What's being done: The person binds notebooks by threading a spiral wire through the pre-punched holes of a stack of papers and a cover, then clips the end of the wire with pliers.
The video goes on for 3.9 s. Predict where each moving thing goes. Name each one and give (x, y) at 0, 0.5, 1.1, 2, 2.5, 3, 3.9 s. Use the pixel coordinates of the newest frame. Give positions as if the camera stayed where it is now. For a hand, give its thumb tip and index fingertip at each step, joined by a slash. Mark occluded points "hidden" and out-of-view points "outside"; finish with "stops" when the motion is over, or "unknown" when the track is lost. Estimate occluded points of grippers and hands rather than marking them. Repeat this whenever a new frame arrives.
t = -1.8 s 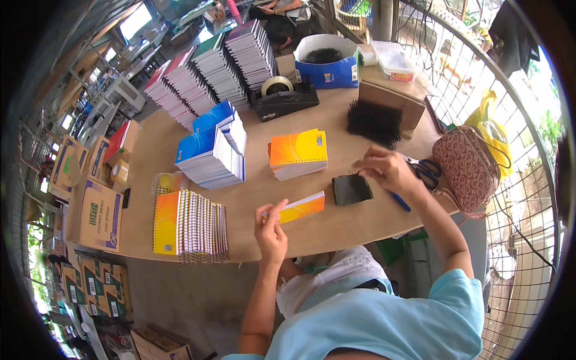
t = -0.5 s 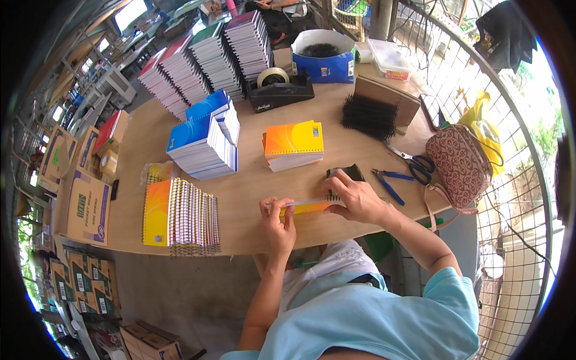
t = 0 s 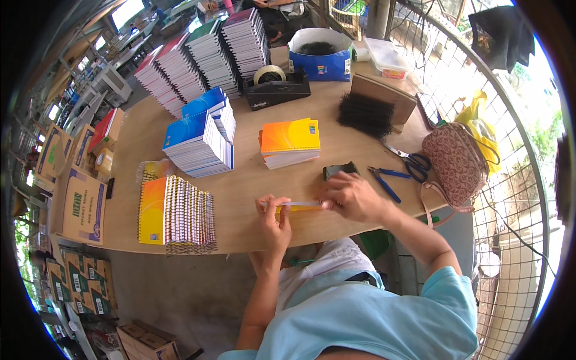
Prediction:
dark green rubber pad: (340, 170) (340, 180) (336, 189) (336, 192) (353, 175) stops
black spiral wire: (328, 202) (351, 208) (359, 209) (355, 206) (337, 202) (332, 202) (332, 202)
left hand: (290, 203)/(285, 201) (308, 212)/(284, 202) (317, 215)/(288, 202) (323, 213)/(295, 202) (322, 211)/(296, 207) (320, 209)/(295, 208) (320, 206)/(301, 206)
right hand: (331, 201)/(320, 188) (352, 201)/(327, 177) (339, 194)/(332, 190) (341, 193)/(334, 190) (337, 209)/(337, 200) (334, 209)/(335, 200) (332, 205)/(332, 198)

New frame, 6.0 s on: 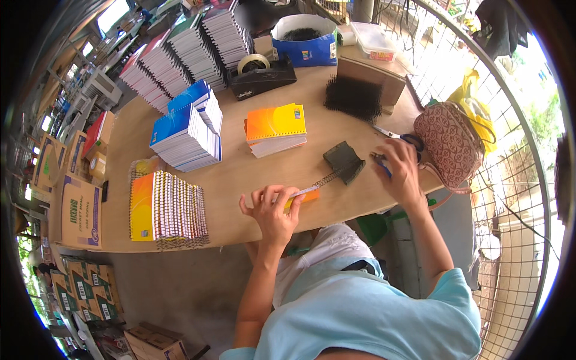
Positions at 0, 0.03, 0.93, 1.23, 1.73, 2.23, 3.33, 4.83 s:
orange-yellow notebook: (301, 197) (302, 196) (296, 195) (287, 195) (302, 207) (310, 201) (307, 198) (293, 212)
dark green rubber pad: (344, 162) (344, 162) (344, 162) (344, 162) (344, 162) (321, 175) (307, 185) hidden
blue-handled pliers: (383, 163) (383, 166) (387, 165) (387, 165) (387, 165) (387, 165) (387, 165) (283, 175)
black spiral wire: (329, 177) (331, 176) (308, 184) (297, 187) (348, 201) (355, 202) (324, 203) (296, 196)
left hand: (304, 194)/(299, 192) (303, 194)/(298, 193) (295, 193)/(291, 190) (287, 193)/(283, 190) (305, 204)/(297, 198) (316, 200)/(295, 191) (293, 194)/(283, 186) (277, 200)/(251, 177)
right hand: (376, 168)/(381, 151) (368, 174)/(370, 156) (309, 192)/(306, 179) (297, 192)/(298, 180) (336, 171)/(319, 151) (336, 182)/(327, 181) (313, 188)/(310, 179) (296, 183)/(279, 175)

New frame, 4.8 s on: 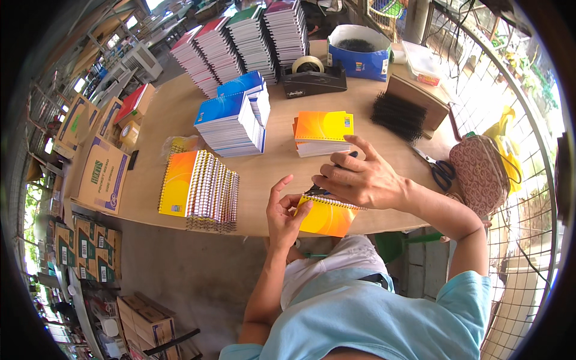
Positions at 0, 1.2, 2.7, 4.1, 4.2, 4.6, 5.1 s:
orange-yellow notebook: (326, 216) (181, 193) (177, 181) stops
orange-yellow notebook: (323, 126) (323, 126) (323, 126) (323, 190) stops
blue-handled pliers: (329, 178) (404, 177) (427, 179) stops
black spiral wire: (330, 202) (192, 187) (191, 183) stops
black spiral wire: hidden hidden hidden (376, 153) (363, 174) (358, 178) (362, 184)
left hand: (312, 202)/(291, 176) (194, 154)/(202, 149) (353, 174)/(342, 156) (306, 192)/(300, 183) (307, 191)/(302, 183) (313, 192)/(308, 186) (314, 192)/(309, 187)
right hand: (337, 189)/(323, 178) (402, 183)/(406, 162) (322, 118)/(320, 113) (385, 157)/(375, 149) (371, 175)/(363, 167) (360, 179)/(356, 173) (360, 186)/(355, 182)

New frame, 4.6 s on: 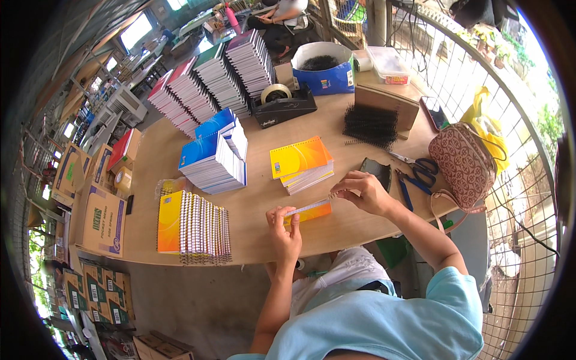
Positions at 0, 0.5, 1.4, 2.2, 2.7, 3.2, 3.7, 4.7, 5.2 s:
orange-yellow notebook: (308, 211) (309, 214) (301, 218) (318, 220) (322, 222) (319, 220) (326, 220) (322, 224) (318, 228)
dark green rubber pad: (377, 172) (377, 172) (377, 172) (349, 202) (344, 207) (324, 212) (317, 207) (328, 202) (328, 202)
blue-handled pliers: (408, 184) (408, 184) (408, 184) (408, 184) (408, 184) (408, 184) (408, 184) (403, 185) (343, 198)
black spiral wire: (337, 194) (342, 199) (348, 211) (370, 221) (356, 218) (341, 224) (338, 219) (326, 211) (318, 212)
left hand: (298, 214)/(292, 210) (299, 214)/(294, 211) (289, 217)/(285, 215) (324, 219)/(302, 212) (327, 220)/(305, 212) (304, 215)/(288, 202) (307, 217)/(287, 199) (300, 216)/(276, 197) (297, 219)/(266, 195)
right hand: (340, 195)/(335, 190) (341, 202)/(335, 199) (363, 195)/(339, 176) (355, 198)/(345, 206) (336, 204)/(337, 206) (327, 204)/(328, 203) (319, 209)/(330, 202) (395, 195)/(410, 173) (350, 207)/(345, 183)

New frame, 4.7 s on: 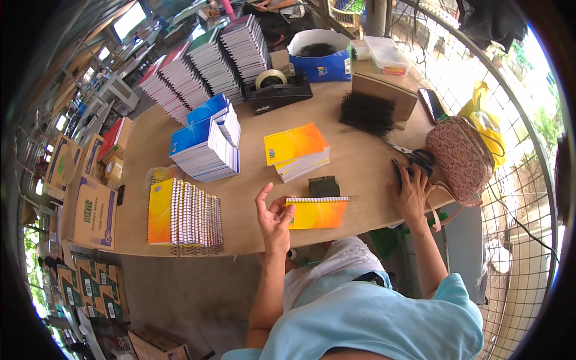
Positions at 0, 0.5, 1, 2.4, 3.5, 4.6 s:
orange-yellow notebook: (317, 213) (313, 217) (314, 220) (158, 213) stops
orange-yellow notebook: (294, 144) (294, 144) (294, 144) (294, 144) (299, 208) (298, 209)
blue-handled pliers: (400, 175) (342, 185) (303, 183) (389, 173) stops
black spiral wire: (321, 200) (313, 201) (314, 205) (171, 213) stops
black spiral wire: hidden hidden hidden hidden (338, 178) (330, 196)
left hand: (295, 205)/(270, 184) (292, 208)/(260, 182) (291, 209)/(259, 184) (229, 189)/(214, 175) (288, 207)/(283, 203) (289, 207)/(281, 205)
right hand: (391, 185)/(406, 164) (347, 195)/(342, 171) (315, 196)/(303, 191) (344, 215)/(336, 190) (338, 185)/(331, 178) (329, 200)/(324, 194)

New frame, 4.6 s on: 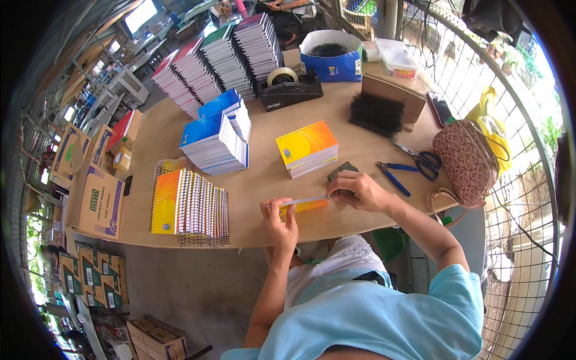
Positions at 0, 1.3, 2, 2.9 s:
orange-yellow notebook: (304, 205) (309, 208) (318, 207) (326, 207)
dark green rubber pad: (343, 171) (348, 177) (332, 184) (319, 186)
black spiral wire: (337, 193) (358, 207) (348, 206) (336, 205)
left hand: (296, 203)/(288, 201) (312, 207)/(292, 199) (324, 206)/(298, 196) (305, 203)/(286, 181)
right hand: (335, 198)/(331, 191) (356, 194)/(339, 180) (335, 187)/(337, 188) (319, 191)/(324, 184)

